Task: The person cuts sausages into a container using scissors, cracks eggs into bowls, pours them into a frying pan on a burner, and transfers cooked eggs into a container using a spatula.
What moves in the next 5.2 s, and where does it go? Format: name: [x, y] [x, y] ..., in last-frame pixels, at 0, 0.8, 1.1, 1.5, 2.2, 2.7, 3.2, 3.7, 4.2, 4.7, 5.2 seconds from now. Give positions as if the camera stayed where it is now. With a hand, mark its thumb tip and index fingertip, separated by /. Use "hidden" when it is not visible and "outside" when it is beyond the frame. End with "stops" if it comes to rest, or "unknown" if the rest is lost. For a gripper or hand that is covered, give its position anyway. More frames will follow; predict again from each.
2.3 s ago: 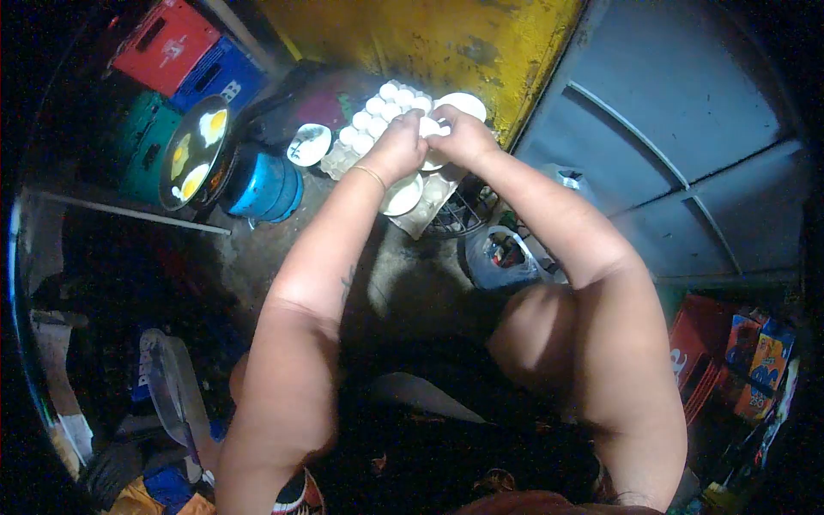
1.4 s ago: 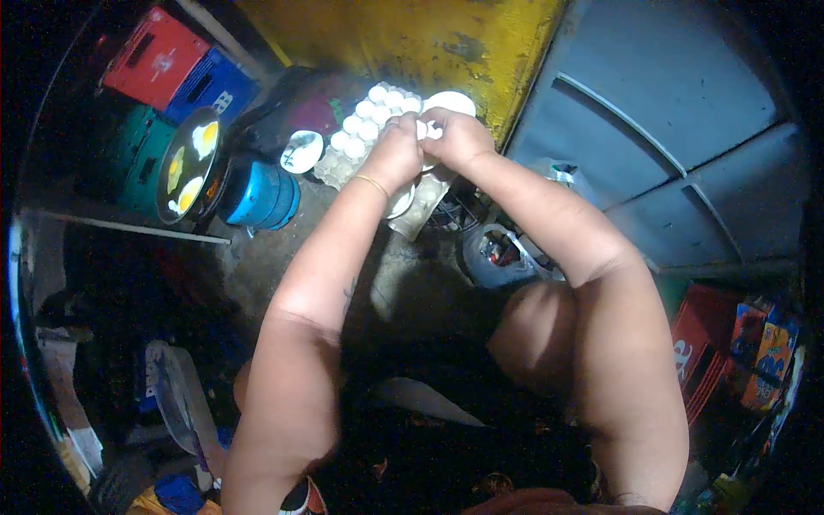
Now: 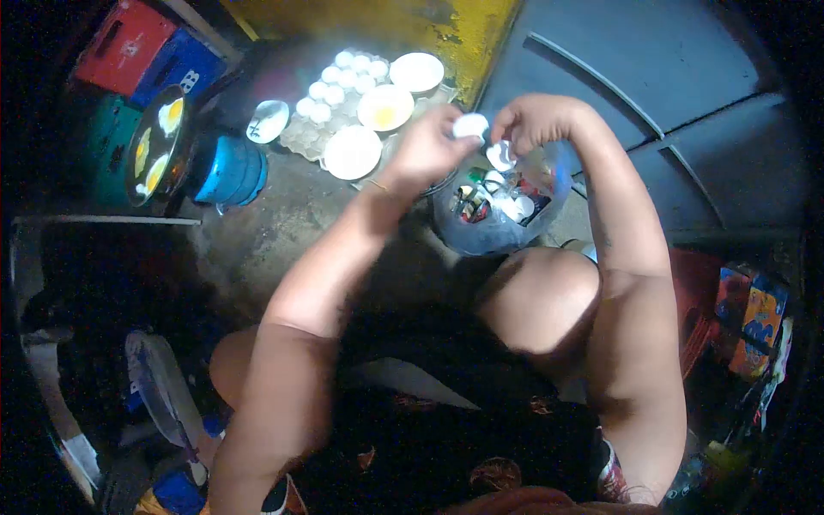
white egg: [321, 113] [320, 107] [317, 105] [358, 109] [343, 135] [358, 135] [357, 135] [347, 141] [488, 153] hidden hidden
white egg: [333, 95] [333, 95] [333, 95] [333, 95] [333, 95] [333, 95] [333, 95] [333, 95] [333, 95] [336, 88] [331, 67]
white egg: hidden [485, 121] [420, 99] [388, 112] [378, 124] hidden hidden hidden hidden [505, 117] [445, 84]
left hand: [476, 142]/[459, 126] [328, 115]/[316, 104] [324, 106]/[302, 95] [376, 121]/[355, 89] [341, 140]/[341, 123] [348, 149]/[350, 129] [347, 150]/[350, 126] [335, 157]/[339, 130] [489, 163]/[483, 138] [335, 93]/[330, 81] [339, 69]/[322, 59]
right hand: [519, 162]/[494, 145] [473, 131]/[466, 126] [427, 90]/[406, 86] [384, 97]/[367, 101] [355, 142]/[354, 126] [356, 152]/[361, 131] [366, 143]/[364, 127] [380, 137]/[367, 126] [545, 168]/[524, 142] [489, 97]/[486, 105] [455, 70]/[435, 76]

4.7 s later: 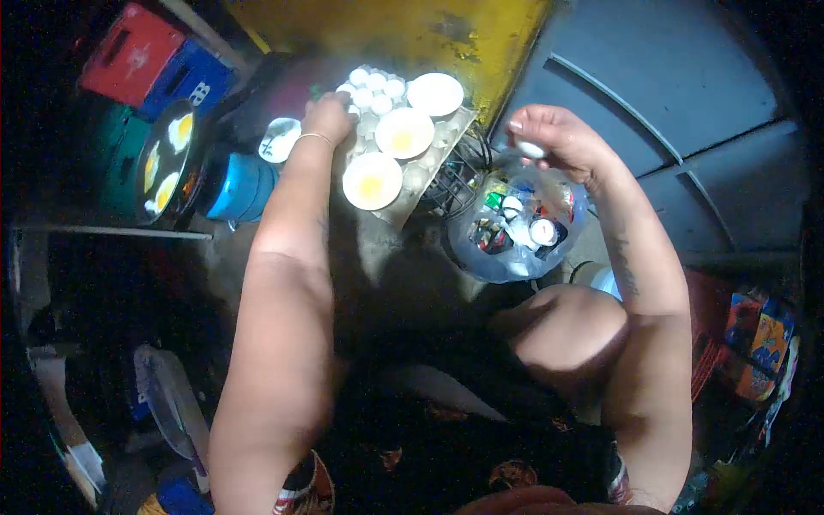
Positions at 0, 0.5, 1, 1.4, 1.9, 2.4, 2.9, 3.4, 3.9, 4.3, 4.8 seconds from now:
white egg: [352, 108] [346, 87] [411, 59] [424, 68] [438, 67] [444, 78] [443, 83] [440, 82] [456, 75] [507, 149] hidden
white egg: [529, 148] [466, 110] [446, 91] [457, 94] [464, 67] hidden hidden hidden hidden hidden [492, 170]
left hand: [350, 114]/[345, 100] [355, 90]/[337, 79] [416, 67]/[401, 55] [410, 57]/[422, 63] [435, 76]/[430, 57] [432, 86]/[436, 70] [423, 89]/[433, 72] [420, 86]/[436, 70] [417, 80]/[414, 56] [516, 165]/[499, 143] [515, 168]/[506, 138]
right hand: [514, 128]/[509, 134] [477, 96]/[456, 101] [458, 79]/[435, 82] [456, 70]/[440, 76] [440, 77]/[445, 57] [441, 90]/[448, 71] [449, 94]/[444, 73] [459, 86]/[448, 75] [460, 87]/[459, 67] [565, 210]/[553, 188] [508, 197]/[496, 135]

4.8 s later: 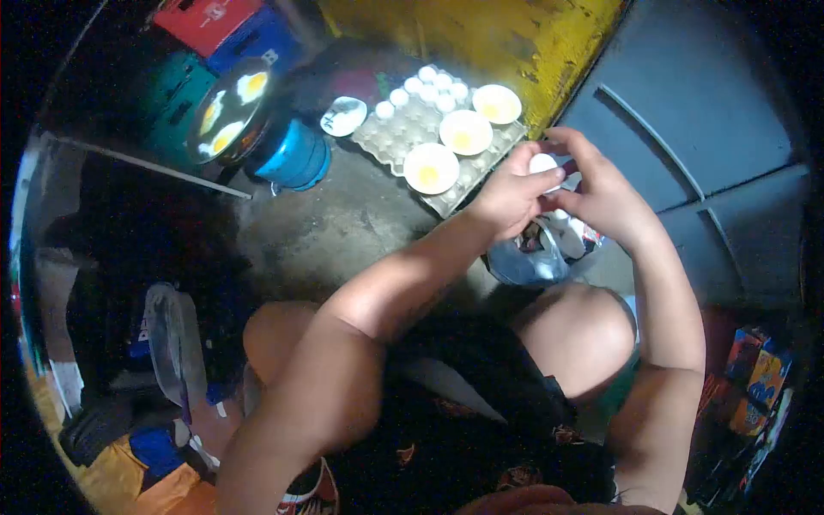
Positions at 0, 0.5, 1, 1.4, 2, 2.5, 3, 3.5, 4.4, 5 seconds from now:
white egg: [543, 169] [415, 118] [412, 131] stops
white salt dish with bamboo pattern: [342, 116] [342, 116] [344, 117] [342, 110] [512, 152] [525, 168] [518, 163] [527, 161] [529, 154] [530, 152]
left hand: [563, 170]/[557, 146] [420, 126]/[410, 110] [325, 132]/[319, 139] [330, 128]/[333, 129] [482, 142]/[473, 124] [514, 159]/[510, 145] [481, 121]/[473, 120] [424, 166]/[420, 161] [473, 111]/[463, 109] [484, 116]/[479, 105]
right hand: [554, 192]/[551, 140] [522, 251]/[513, 198] [521, 249]/[506, 203] [508, 208]/[505, 172] [549, 138]/[524, 140] [546, 150]/[523, 150] [550, 145]/[529, 149] [561, 143]/[538, 145] stops

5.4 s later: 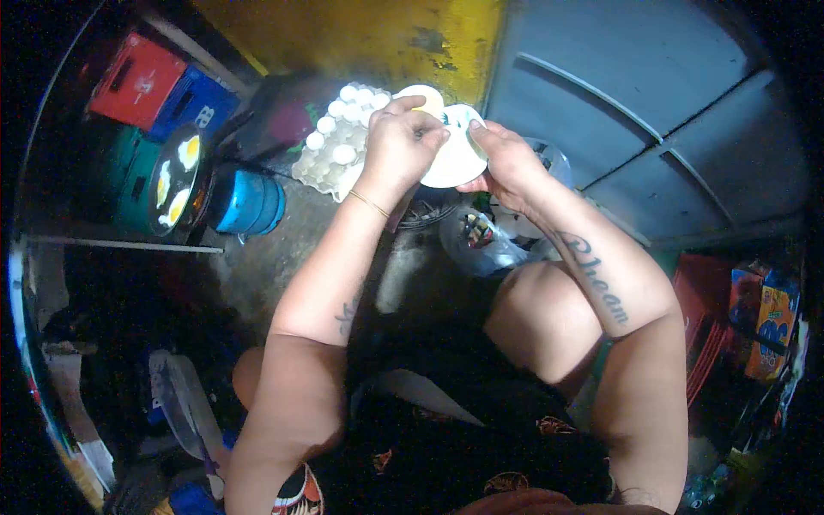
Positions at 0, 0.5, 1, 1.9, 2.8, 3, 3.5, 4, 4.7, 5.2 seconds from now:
white salt dish with bamboo pattern: [455, 148] [469, 145] [472, 147] [331, 129] [316, 139] stops
large clear plastic container: [184, 404] [184, 404] [184, 404] [184, 404] [184, 404] [184, 404] [184, 404] [190, 392] [198, 365] [264, 280]
metal spatula with purple handle: [194, 433] [194, 433] [194, 433] [194, 433] [194, 433] [194, 433] [187, 430] [200, 423] [195, 395] [248, 340]
left hand: [440, 133]/[437, 120] [408, 99]/[401, 96] [426, 92]/[414, 76] [313, 134]/[315, 148] [361, 188]/[363, 171] [296, 238]/[294, 211] [203, 459]/[182, 455] [190, 446]/[194, 446] [186, 462]/[180, 452] [199, 398]/[185, 381]
right hand: [473, 123]/[453, 130] [496, 122]/[477, 132] [498, 125]/[479, 131] [470, 110]/[456, 128] [451, 120]/[440, 131] [428, 132]/[430, 149] [434, 129]/[434, 141] [314, 218]/[315, 195] [190, 353]/[208, 337] [291, 331]/[287, 305]

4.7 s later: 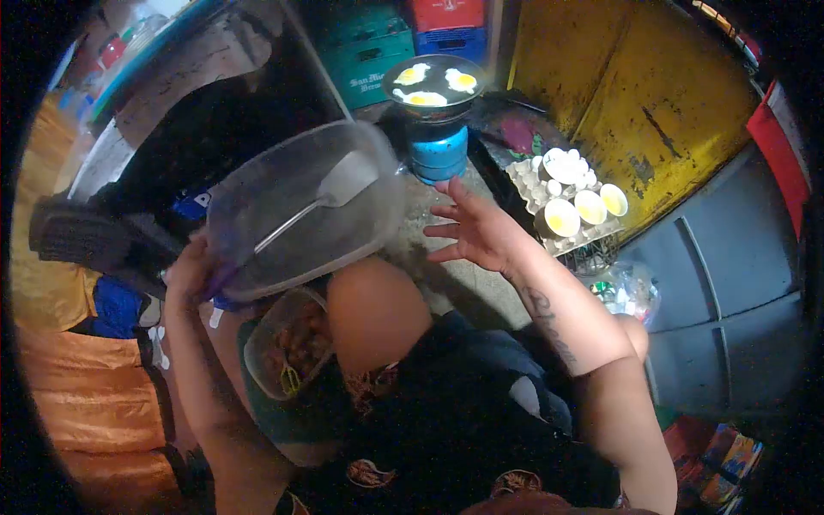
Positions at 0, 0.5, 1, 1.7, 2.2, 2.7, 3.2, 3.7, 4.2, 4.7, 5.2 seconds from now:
large clear plastic container: [304, 209] [476, 206] [536, 189] [639, 185] [633, 194] [630, 195] [625, 192] stops
metal spatula with purple handle: [291, 223] [443, 227] [488, 196] [385, 118] [401, 109] [410, 100] [406, 99] [435, 102] [410, 83] [392, 75] [405, 84]
fried egg: [421, 98] [421, 98] [421, 98] [421, 98] [421, 98] [425, 99] [431, 100] [427, 98] [435, 98] [433, 97] [446, 94]
left hand: [220, 258]/[221, 244] [391, 216]/[370, 195] [432, 230]/[425, 216] [369, 143]/[370, 128] [387, 119]/[384, 118] [397, 109]/[394, 106] [377, 113]/[385, 103] [415, 120]/[421, 109] [375, 94]/[386, 85] [358, 61]/[359, 61] [371, 81]/[378, 74]
right hand: [453, 181]/[437, 191] [570, 239]/[550, 228] [618, 234]/[602, 227] [695, 252]/[681, 244] [687, 251]/[676, 246] [685, 249]/[672, 245] [684, 246]/[669, 244] stops

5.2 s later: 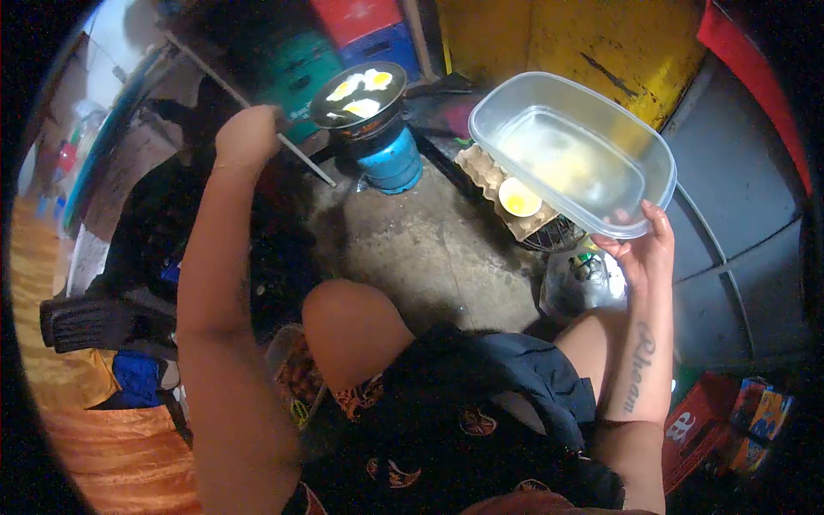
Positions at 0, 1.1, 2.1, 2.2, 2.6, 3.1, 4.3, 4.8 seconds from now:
metal spatula with purple handle: [309, 117] [315, 123] [312, 126] [313, 129] [314, 129] [310, 133] [341, 99] [329, 104]
left hand: [268, 131]/[276, 120] [271, 155]/[277, 141] [274, 157]/[280, 146] [275, 158]/[281, 146] [281, 159]/[283, 146] [272, 161]/[274, 147] [334, 122]/[325, 113] [321, 131]/[312, 127]

